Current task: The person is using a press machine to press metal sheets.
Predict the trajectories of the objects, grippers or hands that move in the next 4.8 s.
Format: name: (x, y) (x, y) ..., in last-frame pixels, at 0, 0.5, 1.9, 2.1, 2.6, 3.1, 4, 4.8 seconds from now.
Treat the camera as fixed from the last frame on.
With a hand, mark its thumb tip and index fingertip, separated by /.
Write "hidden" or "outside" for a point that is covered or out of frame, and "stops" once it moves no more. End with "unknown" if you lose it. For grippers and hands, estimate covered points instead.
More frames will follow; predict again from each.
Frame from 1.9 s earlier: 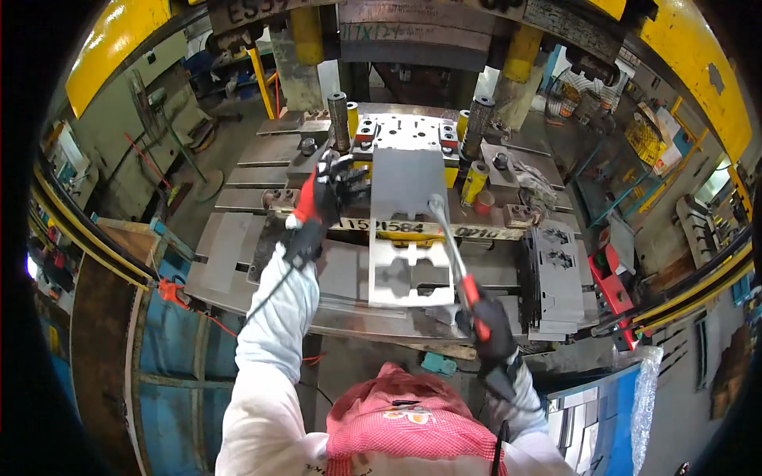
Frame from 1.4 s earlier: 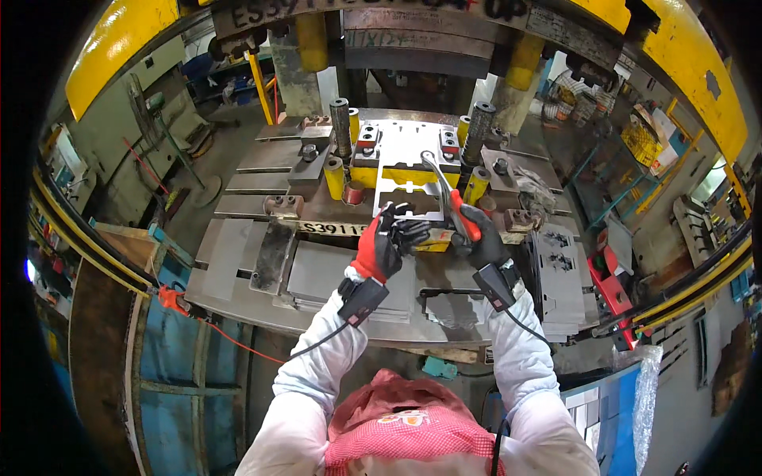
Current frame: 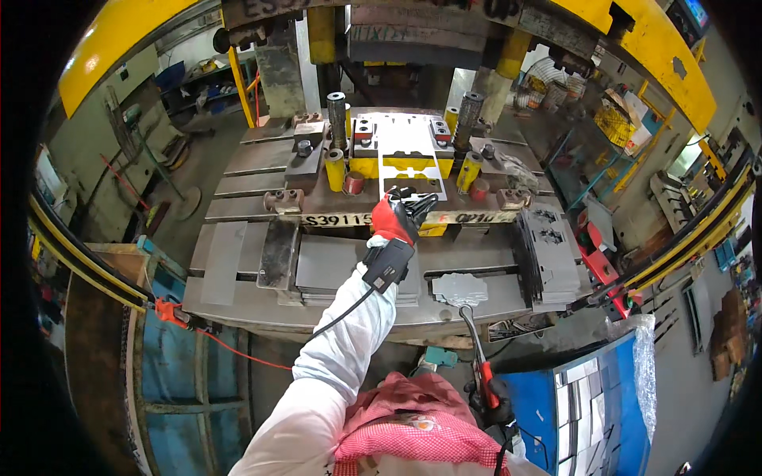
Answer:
red-handled magnetic pickup tool: (481, 355) (473, 349) (446, 145) (467, 171) (506, 319) (494, 318) (444, 274) (483, 331)
metal sheet with cutouts: (410, 155) (394, 152) (411, 154) (406, 161) (200, 343) hidden hidden hidden
rectangular metal sheet: (343, 263) (343, 263) (343, 263) (343, 263) (343, 263) (343, 263) (343, 263) (370, 253)
left hand: (393, 189)/(409, 189) (393, 192)/(403, 192) (395, 191)/(408, 189) (416, 213)/(419, 204) (216, 421)/(201, 403) (151, 385)/(144, 376) (426, 337)/(423, 315) (382, 293)/(383, 284)
right hand: (494, 381)/(472, 385) (492, 376)/(475, 369) (463, 157)/(450, 161) (471, 197)/(470, 184) (500, 308)/(488, 306) (512, 338)/(495, 330) (468, 283)/(446, 278) (512, 355)/(487, 335)

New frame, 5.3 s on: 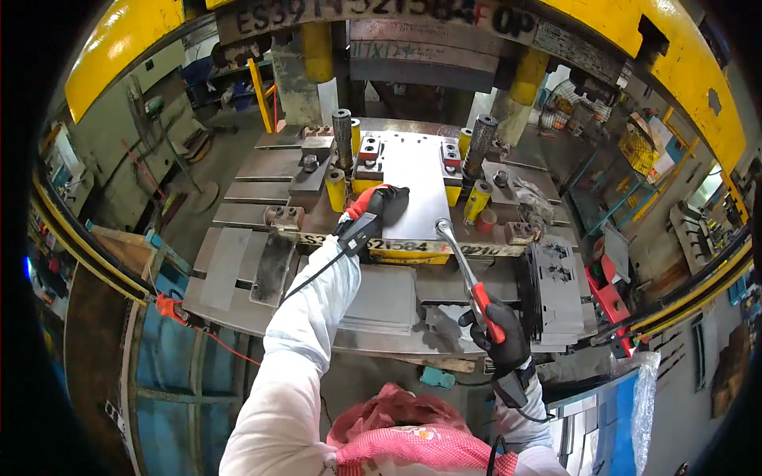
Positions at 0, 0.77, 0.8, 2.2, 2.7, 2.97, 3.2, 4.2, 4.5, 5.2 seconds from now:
red-handled magnetic pickup tool: (470, 280) (470, 268) (471, 269) (469, 271) (471, 272) (469, 244) (445, 176) (474, 360) (472, 364) (465, 370)
rectangular metal sheet: (416, 186) (409, 184) (410, 184) (408, 209) (418, 184) (415, 183) (414, 181) (413, 185) (413, 168) (413, 165)
left hand: (389, 193)/(398, 192) (387, 206)/(401, 212) (388, 205)/(402, 212) (385, 205)/(401, 211) (398, 204)/(408, 208) (390, 204)/(404, 211) (389, 203)/(402, 210) (382, 207)/(399, 217) (389, 182)/(403, 196) (339, 225)/(335, 215)
right hand: (495, 306)/(473, 296) (498, 294)/(476, 290) (498, 295)/(476, 290) (493, 295)/(472, 286) (492, 297)/(472, 289) (489, 264)/(472, 253) (459, 173)/(446, 179) (484, 384)/(476, 370) (483, 387)/(473, 376) (479, 395)/(462, 387)

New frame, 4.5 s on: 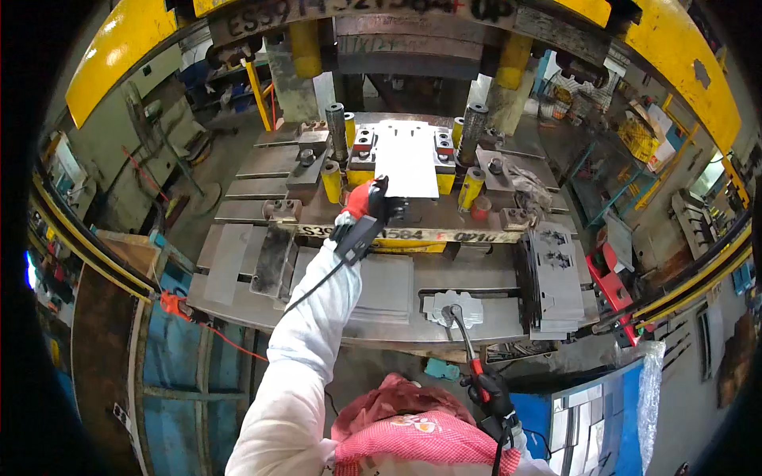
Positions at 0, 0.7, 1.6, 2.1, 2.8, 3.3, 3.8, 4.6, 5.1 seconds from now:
red-handled magnetic pickup tool: (472, 353) (465, 359) (446, 375) (439, 377) (441, 371) (452, 168) (500, 277) (507, 320) (442, 352)
rectangular metal sheet: (406, 158) (406, 156) (406, 156) (406, 156) (406, 156) (406, 156) (406, 156) (397, 224) (393, 300)
small stamped metal piece: hidden hidden hidden hidden hidden hidden (445, 210) (454, 309) (454, 309)
left hand: (384, 173)/(398, 186) (336, 216)/(332, 207) (263, 332)/(257, 307) (261, 330)/(256, 305) (264, 328)/(256, 303) (260, 316)/(239, 299) (395, 227)/(390, 212) (324, 213)/(327, 202) (369, 231)/(381, 219)
right hand: (483, 376)/(473, 366) (478, 384)/(462, 377) (458, 401)/(444, 389) (453, 403)/(441, 388) (454, 403)/(438, 382) (468, 185)/(453, 187) (514, 307)/(498, 286) (517, 362)/(505, 323) (461, 389)/(446, 352)

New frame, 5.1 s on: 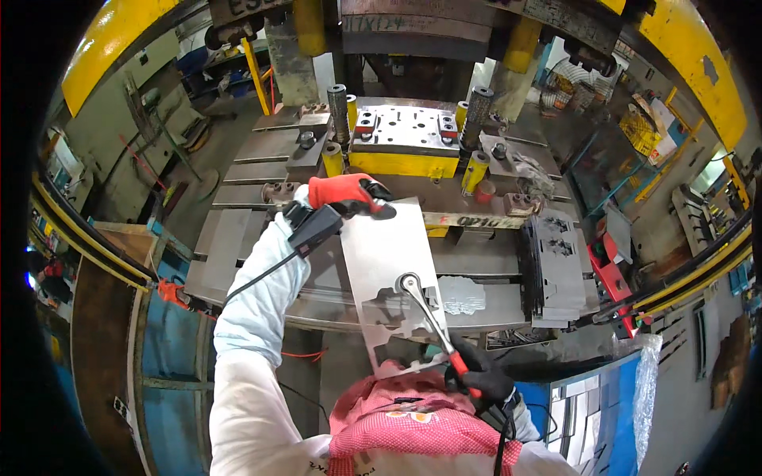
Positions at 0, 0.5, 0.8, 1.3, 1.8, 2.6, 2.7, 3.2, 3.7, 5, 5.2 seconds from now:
red-handled magnetic pickup tool: (444, 339) (449, 190) (439, 178) (443, 175) (459, 344) (470, 369) (473, 374) (472, 371) (471, 377) (489, 330) (483, 331)
rectangular metal sheet: (395, 286) (416, 161) (405, 154) (405, 153) (406, 152) (406, 152) (408, 152) (408, 152) (408, 161) (374, 203) (257, 253)
left hand: (369, 214)/(381, 202) (360, 184)/(402, 186) (380, 187)/(408, 196) (385, 182)/(411, 186) (387, 184)/(412, 187) (388, 183)/(408, 186) (388, 183)/(409, 186) (387, 184)/(407, 186) (384, 181)/(409, 186) (337, 248)/(346, 226) (240, 329)/(254, 302)
right hand: (464, 377)/(448, 339) (465, 212)/(451, 207) (453, 191)/(441, 193) (463, 192)/(448, 191) (470, 373)/(453, 368) (480, 395)/(460, 399) (483, 398)/(462, 401) (482, 398)/(463, 396) (479, 404)/(459, 399) (508, 356)/(491, 344) (498, 355)/(487, 346)

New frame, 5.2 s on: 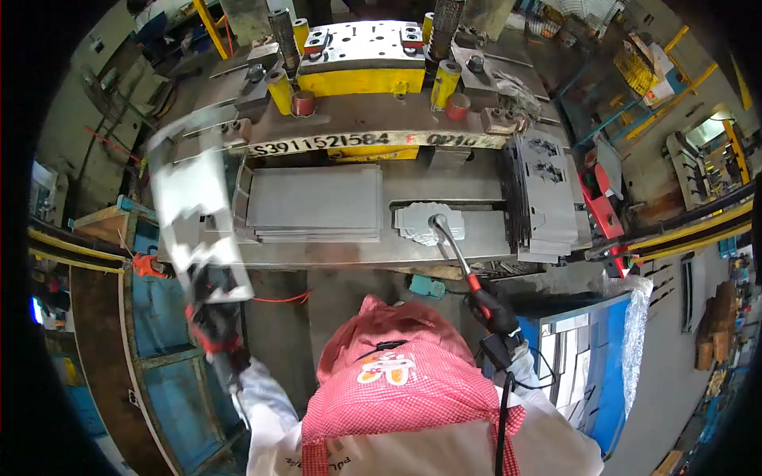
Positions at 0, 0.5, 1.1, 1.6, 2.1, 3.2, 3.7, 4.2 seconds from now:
red-handled magnetic pickup tool: (464, 265) (477, 257) (415, 228) (428, 302) (435, 256) (397, 156) (429, 177) (437, 171)
rectangular metal sheet: (314, 198) (314, 198) (314, 198) (307, 249) (358, 125) (359, 67) stops
left hand: (197, 290)/(208, 257) (119, 318)/(110, 318) (325, 261)/(340, 243) (321, 279)/(319, 263) (337, 148)/(347, 131) (329, 100)/(350, 102) (336, 98)/(354, 104) (341, 97)/(360, 102)
right hand: (481, 293)/(469, 282) (491, 287)/(474, 272) (438, 250)/(426, 235) (462, 324)/(440, 303) (471, 293)/(444, 262) (427, 182)/(404, 175) (459, 212)/(436, 202) (470, 201)/(445, 200)

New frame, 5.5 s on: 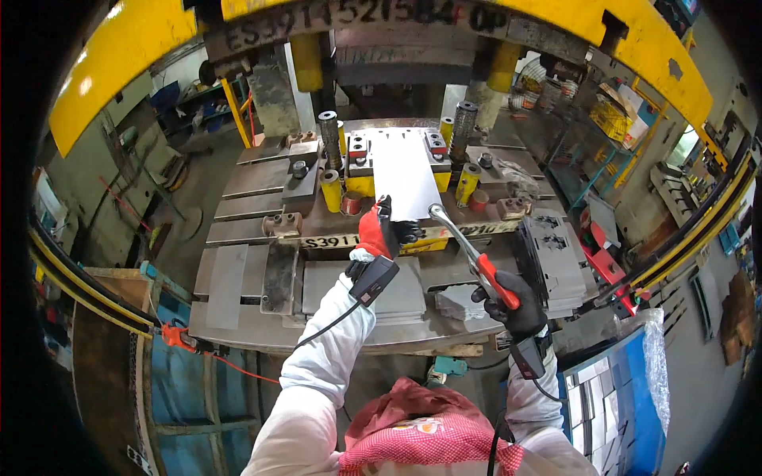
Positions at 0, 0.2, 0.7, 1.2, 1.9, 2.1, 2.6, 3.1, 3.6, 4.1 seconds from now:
red-handled magnetic pickup tool: (476, 256) (477, 257) (475, 256) (472, 243) (514, 265) (506, 310) (496, 329) (488, 338) (481, 342) (479, 355)
rectangular metal sheet: (404, 173) (405, 172) (409, 184) (404, 174) (407, 175) (405, 175) (401, 160) (391, 157) (402, 157) (402, 157)
small stamped metal piece: hidden hidden hidden hidden (472, 206) (474, 265) (466, 298) stops
left hand: (382, 197)/(395, 200) (385, 197)/(399, 200) (380, 197)/(402, 202) (384, 198)/(392, 199) (382, 195)/(395, 202) (377, 197)/(391, 204) (381, 174)/(396, 182) (360, 178)/(376, 186) (239, 338)/(220, 331) (272, 348)/(258, 330)
right hand: (504, 274)/(480, 274) (503, 275)/(481, 272) (500, 277)/(477, 271) (498, 261)/(481, 261) (527, 288)/(508, 275) (524, 334)/(508, 325) (512, 349)/(499, 343) (508, 359)/(490, 355) (499, 366)/(481, 361) (492, 381)/(475, 380)

